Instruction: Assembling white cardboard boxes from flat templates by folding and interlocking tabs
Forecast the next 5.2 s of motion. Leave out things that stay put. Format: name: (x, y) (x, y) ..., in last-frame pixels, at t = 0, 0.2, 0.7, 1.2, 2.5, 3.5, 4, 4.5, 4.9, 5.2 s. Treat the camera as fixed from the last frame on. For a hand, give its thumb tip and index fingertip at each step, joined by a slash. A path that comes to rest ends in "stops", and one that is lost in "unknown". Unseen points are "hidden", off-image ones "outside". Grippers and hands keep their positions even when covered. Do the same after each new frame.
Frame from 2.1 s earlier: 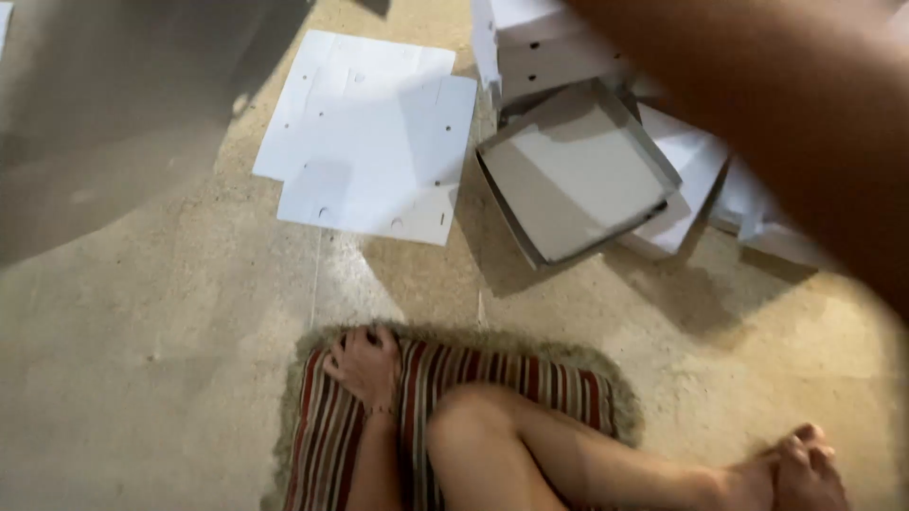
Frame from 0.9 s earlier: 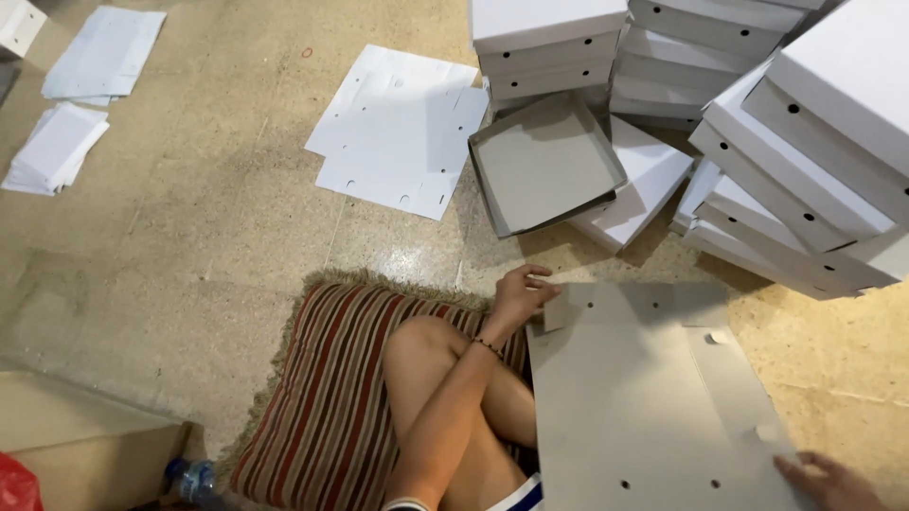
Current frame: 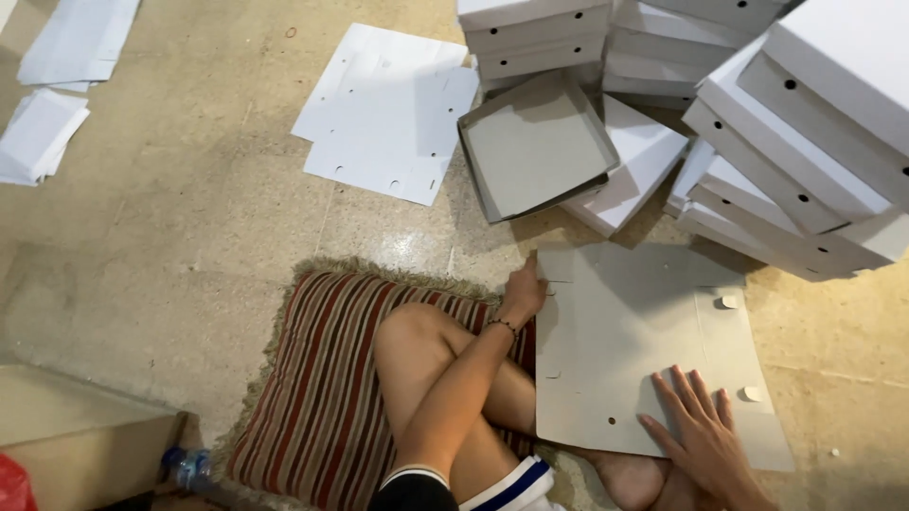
white and grey cardboard box template: (650, 352) (650, 347) (652, 350) (649, 349) (697, 341) (668, 355) (677, 381) (679, 375) (669, 360) (661, 337)
left hand: (540, 278)/(532, 248) (540, 280)/(532, 248) (540, 282)/(533, 257) (556, 429)/(573, 416) (704, 399)/(681, 398) (712, 442)/(770, 437) (781, 501)/(804, 470) (761, 414)/(785, 401) (743, 382)/(759, 365) (747, 371)/(757, 359)
right hand: (645, 424)/(656, 375) (667, 422)/(687, 371) (632, 408)/(644, 360) (641, 405)/(651, 364) (677, 448)/(715, 425) unknown

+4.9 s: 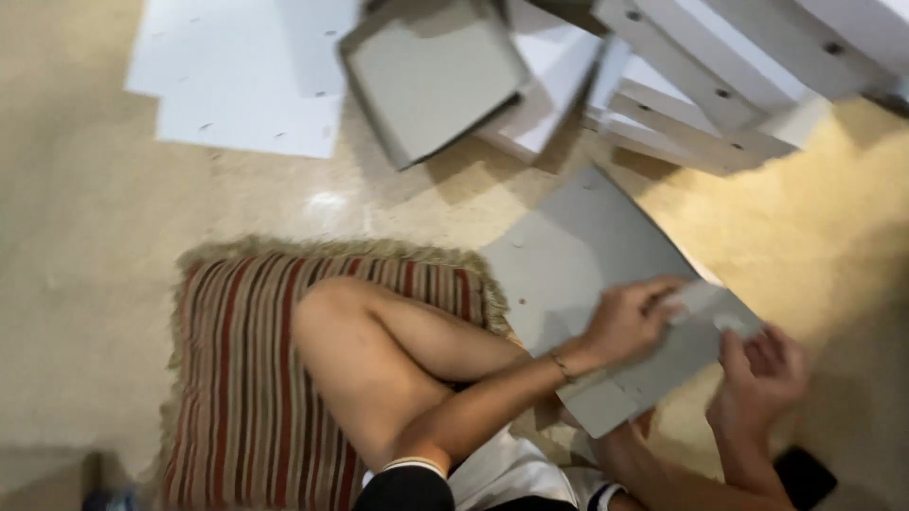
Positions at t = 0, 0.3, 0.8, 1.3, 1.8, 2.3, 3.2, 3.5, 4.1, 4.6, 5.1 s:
white and grey cardboard box template: (604, 291) (595, 272) (593, 271) (592, 266) (579, 275) (581, 274) (623, 262) (607, 243) (620, 238) stops
left hand: (675, 304)/(688, 283) (680, 296)/(687, 280) (681, 308)/(690, 287) (681, 316)/(690, 293) (676, 326)/(698, 297) (689, 344)/(711, 310) (615, 359)/(630, 338) (626, 294)/(626, 285) (645, 339)/(655, 292) (649, 325)/(666, 277) (655, 327)/(663, 313)
right hand: (731, 329)/(760, 326) (707, 305)/(734, 301) (698, 305)/(724, 302) (706, 313)/(734, 307) (697, 315)/(713, 311) (707, 333)/(703, 320) (730, 289)/(757, 267) (649, 333)/(695, 322) (702, 312)/(701, 314) (668, 331)/(671, 329) (664, 328)/(666, 335)

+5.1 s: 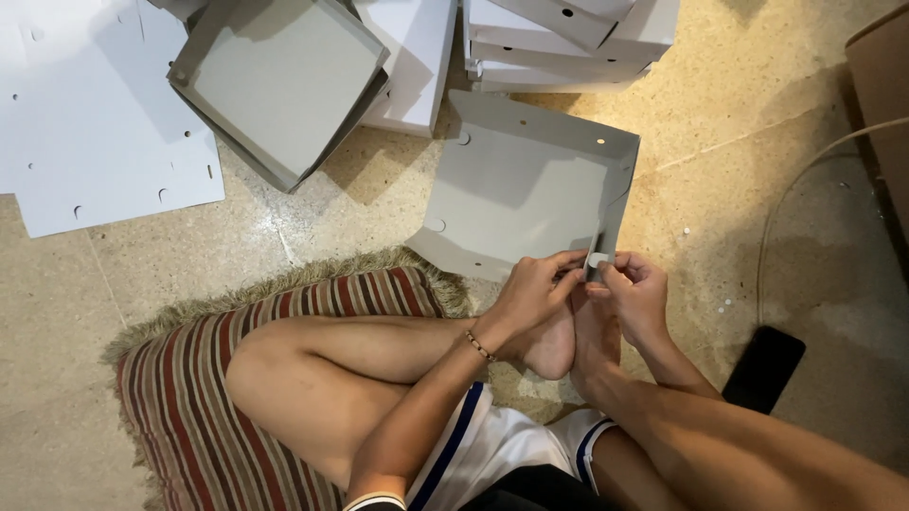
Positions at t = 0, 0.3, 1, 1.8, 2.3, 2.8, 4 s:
white and grey cardboard box template: (525, 192) (523, 191) (513, 209) (549, 221) (525, 216) (503, 226) (511, 228)
left hand: (582, 272)/(588, 253) (580, 275)/(589, 255) (576, 308)/(571, 296) (438, 215)/(403, 195) (413, 233)/(405, 168) (609, 290)/(590, 262) (561, 273)/(553, 279)
right hand: (600, 263)/(604, 269) (599, 263)/(604, 270) (629, 272)/(615, 283) (614, 272)/(654, 213) (627, 249)/(642, 208) (623, 263)/(618, 251) (600, 265)/(602, 246)

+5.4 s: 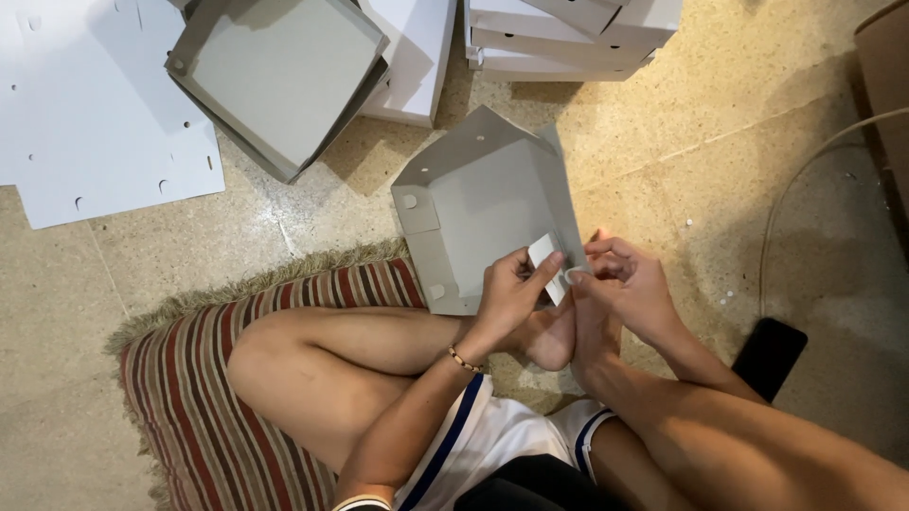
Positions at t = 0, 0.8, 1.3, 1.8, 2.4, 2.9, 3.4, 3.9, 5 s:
white and grey cardboard box template: (490, 217) (485, 220) (482, 222) (476, 230) (472, 235) (495, 228) (519, 252) (512, 283) (512, 278)
left hand: (556, 256)/(544, 279) (566, 265)/(557, 271) (566, 265)/(553, 267) (567, 276)/(552, 283) (559, 260)/(548, 279) (566, 264)/(557, 282) (597, 324)/(579, 337) (543, 247)/(542, 229) (565, 265)/(566, 250)
right hand: (572, 281)/(584, 250) (572, 276)/(577, 249) (574, 280)/(580, 252) (574, 280)/(576, 260) (574, 292)/(564, 277) (598, 258)/(577, 229) (589, 239)/(606, 191) (573, 278)/(591, 209) (587, 241)/(599, 234)

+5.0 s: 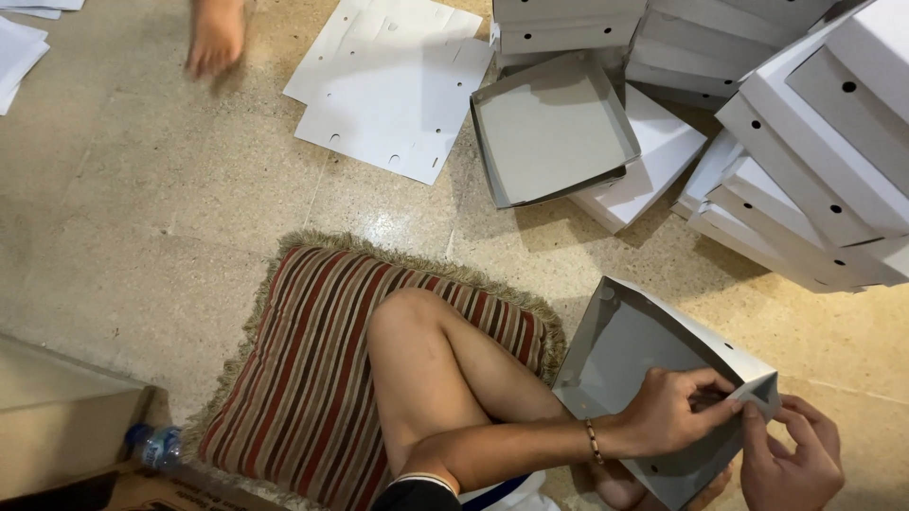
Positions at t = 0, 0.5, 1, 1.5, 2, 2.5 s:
left hand: (742, 406)/(740, 396) (739, 420)/(745, 397) (735, 442)/(747, 394) (739, 460)/(758, 398) (735, 406)/(750, 395) (729, 437)/(747, 376)
right hand: (746, 402)/(763, 404) (748, 414)/(755, 416) (754, 414)/(775, 419) (772, 425)/(775, 408) (755, 418)/(769, 393) (740, 435)/(759, 397)

